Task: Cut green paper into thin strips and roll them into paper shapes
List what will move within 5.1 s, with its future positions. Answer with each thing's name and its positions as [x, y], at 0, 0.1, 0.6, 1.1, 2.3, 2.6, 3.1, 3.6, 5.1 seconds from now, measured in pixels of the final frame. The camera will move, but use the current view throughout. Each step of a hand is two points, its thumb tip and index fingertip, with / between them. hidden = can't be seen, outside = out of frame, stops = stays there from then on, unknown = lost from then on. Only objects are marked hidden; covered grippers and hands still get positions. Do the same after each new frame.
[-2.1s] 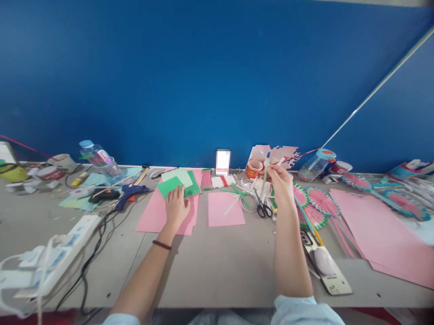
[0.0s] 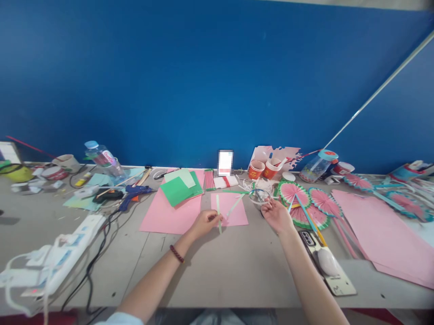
light green paper strip: [219, 211] [220, 212] [219, 213] [218, 210] [223, 217] [218, 217] [220, 213] [219, 228] [219, 225]
thin roll of double-sided tape: [259, 196] [260, 193] [250, 196] [240, 190] [241, 202] [240, 205] [237, 211] [228, 214] [234, 219]
right hand: [268, 199]/[272, 198] [269, 199]/[273, 197] [250, 203]/[251, 205] [241, 194]/[240, 197] [235, 209]/[232, 209] [234, 211]/[230, 209] [230, 219]/[226, 211] [226, 225]/[221, 207] [230, 218]/[230, 218]

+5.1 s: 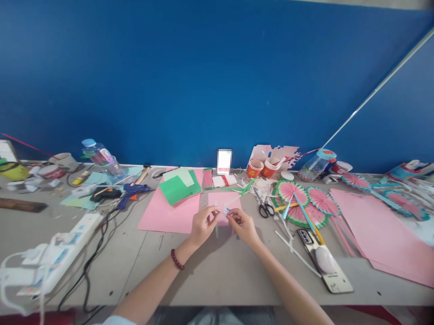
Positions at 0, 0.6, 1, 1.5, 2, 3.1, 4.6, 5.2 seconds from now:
light green paper strip: [217, 224] [216, 222] [217, 221] [217, 221] [219, 221] [224, 185] [224, 180] [224, 180]
thin roll of double-sided tape: [232, 218] [237, 222] [237, 222] [237, 222] [236, 222] [235, 204] [228, 195] [228, 195]
left hand: [218, 214]/[220, 211] [214, 206]/[217, 204] [216, 205]/[218, 204] [216, 206]/[218, 202] [217, 204]/[219, 203] [222, 182]/[222, 183] [222, 179]/[222, 178] [222, 179]/[222, 178]
right hand: [228, 216]/[228, 216] [238, 208]/[239, 212] [238, 209]/[239, 212] [238, 208]/[239, 212] [237, 209]/[238, 213] [231, 191]/[234, 194] [226, 179]/[230, 184] [225, 179]/[230, 185]

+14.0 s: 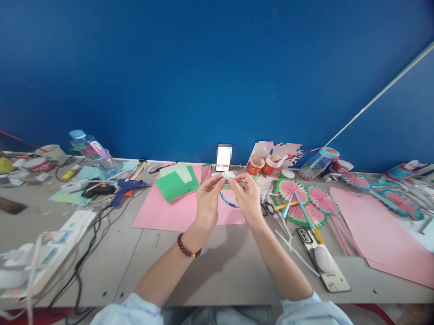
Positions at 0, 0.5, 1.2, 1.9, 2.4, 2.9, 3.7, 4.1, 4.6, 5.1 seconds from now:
thin roll of double-sided tape: [231, 194] [231, 194] [231, 193] [230, 193] [238, 188] [239, 187] [246, 183] [241, 186] [237, 190] [240, 188]
left hand: [227, 179]/[223, 176] [228, 179]/[223, 176] [224, 177]/[225, 176] [224, 176]/[222, 176] [227, 178]/[225, 174] [230, 180]/[228, 182] [227, 178]/[227, 179] [224, 176]/[229, 179] [229, 181]/[229, 182] [227, 181]/[229, 185]
right hand: [230, 179]/[235, 183] [230, 179]/[235, 183] [230, 179]/[234, 183] [228, 180]/[232, 184] [230, 182]/[232, 184] [232, 183]/[232, 184] [230, 183]/[226, 184] [234, 182]/[233, 183] stops

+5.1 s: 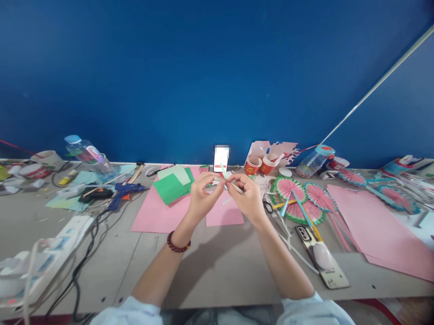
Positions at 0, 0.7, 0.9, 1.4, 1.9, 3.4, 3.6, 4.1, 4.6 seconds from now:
light green paper strip: [222, 178] [218, 179] [215, 179] [214, 178] [219, 182] [213, 175] [211, 174] [215, 176] [220, 178]
thin roll of double-sided tape: [237, 188] [239, 185] [238, 184] [242, 179] [239, 178] [238, 185] [238, 190] [232, 193] [232, 195]
left hand: [224, 181]/[226, 185] [218, 184]/[217, 189] [219, 182]/[218, 186] [216, 176]/[217, 179] [225, 184]/[225, 187] [211, 172]/[211, 174] [207, 169]/[206, 172] [219, 176]/[219, 180] [226, 180]/[226, 183]
right hand: [228, 184]/[228, 184] [225, 186]/[223, 187] [224, 185]/[220, 186] [232, 182]/[237, 172] [230, 186]/[232, 168] [231, 185]/[227, 182] [231, 189]/[225, 185] [226, 185]/[223, 184] [229, 180]/[228, 182]

